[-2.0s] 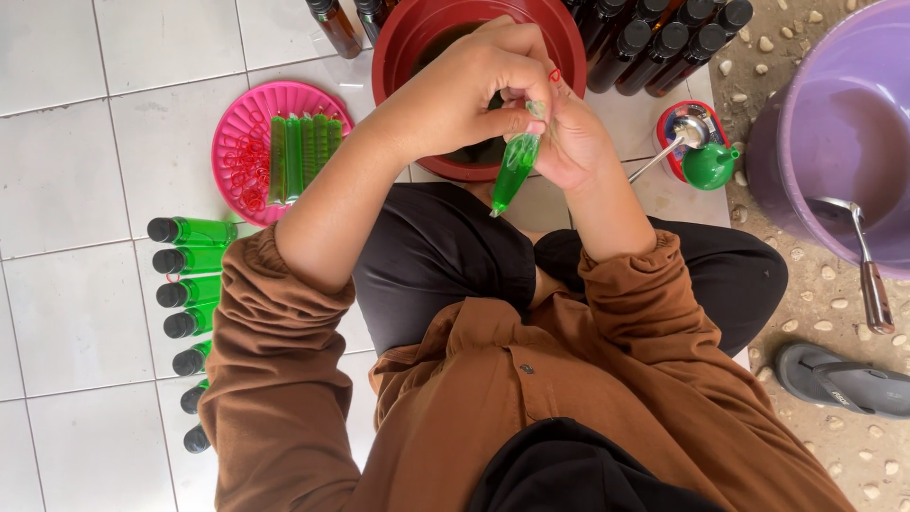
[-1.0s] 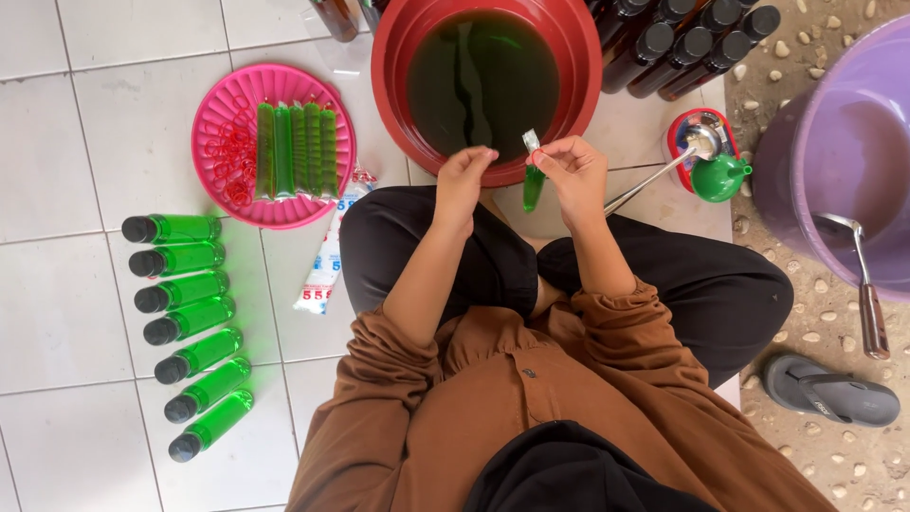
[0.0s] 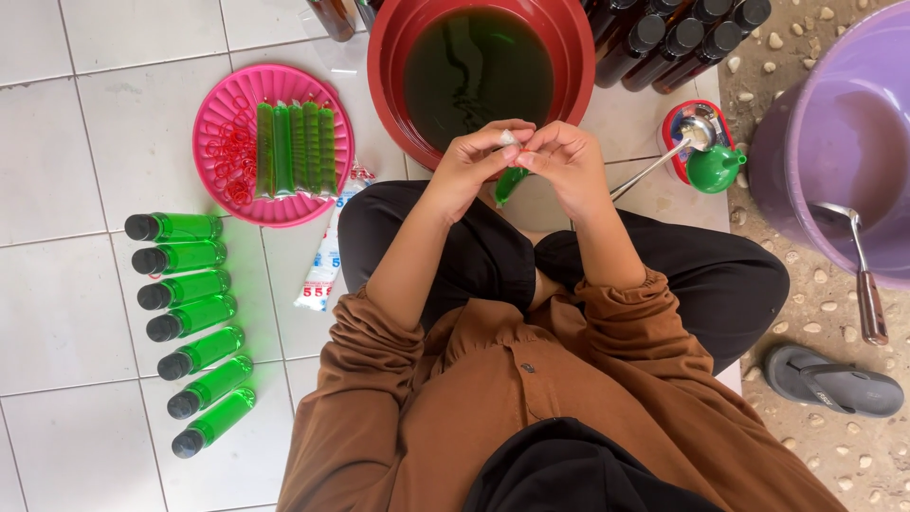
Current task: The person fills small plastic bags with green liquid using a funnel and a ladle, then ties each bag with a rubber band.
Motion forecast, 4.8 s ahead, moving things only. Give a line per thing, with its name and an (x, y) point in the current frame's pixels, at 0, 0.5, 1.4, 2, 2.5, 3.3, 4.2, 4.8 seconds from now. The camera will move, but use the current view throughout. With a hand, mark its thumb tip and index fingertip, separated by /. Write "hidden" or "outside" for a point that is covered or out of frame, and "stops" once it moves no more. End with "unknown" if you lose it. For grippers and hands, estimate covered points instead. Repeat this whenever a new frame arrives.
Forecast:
small plastic bag of green liquid: (509, 179) (513, 183) (493, 159) (496, 183) (492, 165) (473, 172) (478, 168) (511, 290)
red rubber band: (525, 154) (544, 152) hidden hidden (513, 124) (524, 110) (527, 129) (517, 109)
left hand: (519, 151)/(527, 137) (538, 157)/(538, 152) (511, 119)/(512, 125) (505, 159)/(518, 130) (501, 142)/(505, 130) (471, 118)/(459, 120) (484, 131)/(468, 143) (501, 178)/(491, 185)
right hand: (515, 153)/(526, 145) (530, 151)/(542, 146) (496, 130)/(496, 119) (500, 141)/(497, 146) (518, 108)/(500, 97) (587, 85)/(624, 98) (595, 125)/(620, 124) (537, 103)/(545, 97)

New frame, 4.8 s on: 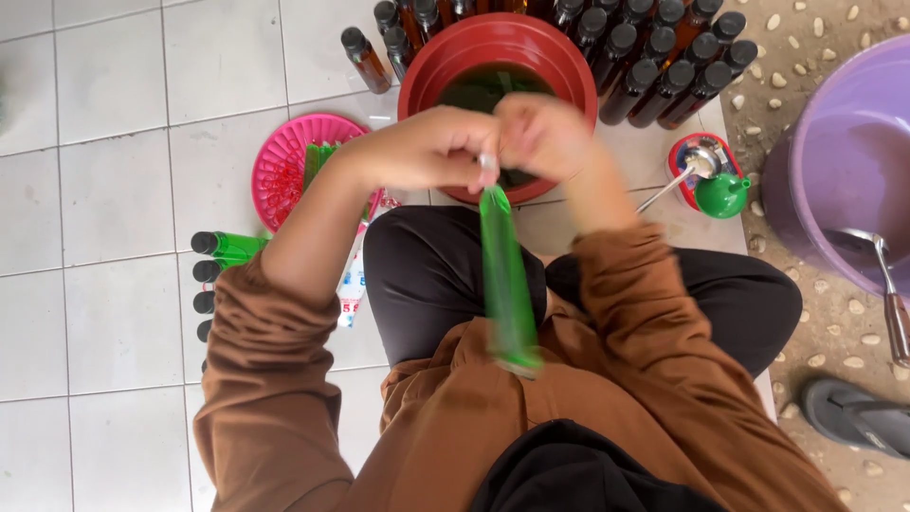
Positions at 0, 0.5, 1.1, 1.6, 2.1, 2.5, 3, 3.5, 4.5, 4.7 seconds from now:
small plastic bag of green liquid: (506, 270) (423, 171) (580, 50) (544, 82) (489, 151) (522, 211) (517, 105) (507, 219) (588, 175) (625, 187)
red rubber band: (518, 125) (510, 111) (547, 78) (546, 86) (532, 125) (537, 123) (529, 105) (552, 121) hidden hidden
left hand: (497, 173)/(488, 178) (488, 122)/(478, 124) (511, 99)/(504, 102) (508, 112)/(502, 116) (493, 159)/(488, 158) (525, 153)/(522, 151) (500, 96)/(500, 98) (529, 152)/(524, 159) (574, 149)/(584, 167) (586, 185)/(564, 201)
right hand: (535, 120)/(541, 114) (522, 121)/(534, 126) (577, 107)/(570, 121) (583, 125)/(574, 134) (574, 135)/(575, 152) (558, 94)/(567, 84) (541, 152)/(564, 131) (565, 98)/(589, 81) (523, 153)/(526, 152) (554, 153)/(561, 140)

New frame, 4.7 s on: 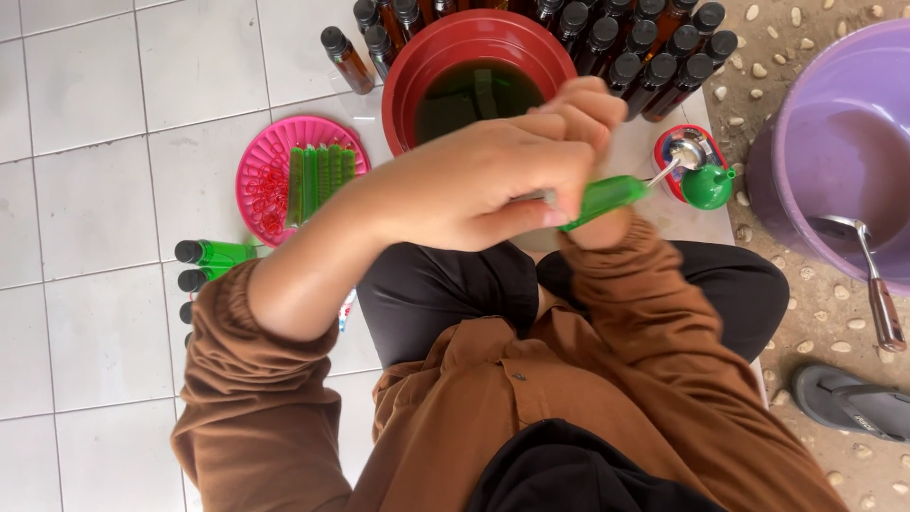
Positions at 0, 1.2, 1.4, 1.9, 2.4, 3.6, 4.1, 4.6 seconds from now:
small plastic bag of green liquid: (604, 198) (581, 231) (559, 225) (461, 234) (385, 242) (374, 229) (378, 237) (382, 236)
red rubber band: hidden (609, 167) (605, 171) (490, 192) (395, 205) (373, 201) (366, 212) (359, 223)
left hand: (566, 196)/(545, 213) (557, 181)/(561, 184) (558, 197)/(554, 205) (477, 201)/(471, 206) (381, 222)/(383, 220) (366, 193)/(363, 207) (353, 216)/(347, 220) (341, 212)/(366, 197)
right hand: (536, 161)/(543, 147) (634, 163)/(689, 120) (593, 160)/(679, 89) (470, 225)/(518, 128) (387, 221)/(410, 140) (378, 212)/(349, 140) (374, 222)/(368, 216) (385, 221)/(377, 224)

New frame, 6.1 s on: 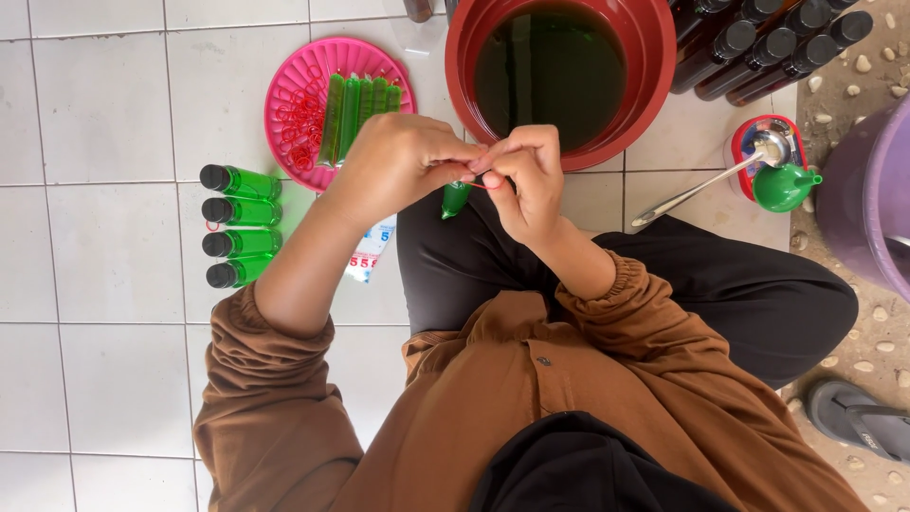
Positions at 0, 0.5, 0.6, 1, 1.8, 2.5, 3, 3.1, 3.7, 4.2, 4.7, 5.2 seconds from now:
small plastic bag of green liquid: (455, 198) (457, 202) (458, 199) (458, 196) (456, 202) (451, 209) (460, 212) (458, 212) (467, 210) (465, 205) (468, 198) (481, 186)
red rubber band: (476, 183) (477, 148) (474, 136) (481, 140) (472, 169) (466, 183) (471, 187) (473, 187) (515, 176) (490, 209) (495, 188) hidden
left hand: (474, 167)/(476, 165) (474, 170)/(474, 165) (473, 175)/(474, 170) (460, 168)/(468, 169) (481, 167)/(467, 167) (456, 189)/(449, 151) (472, 199)/(481, 160) (474, 201)/(487, 159) (484, 196)/(495, 196) (479, 186)/(481, 183) (476, 175)/(479, 173) (475, 185)/(480, 183)
right hand: (490, 167)/(490, 177) (491, 136)/(476, 100) (478, 136)/(469, 100) (464, 156)/(466, 111) (457, 192)/(468, 178) (450, 199)/(455, 167) (465, 197)/(460, 185) (469, 198)/(462, 184) (489, 204)/(494, 150) (501, 231)/(501, 245) (533, 214)/(521, 219) (486, 159)/(492, 117)

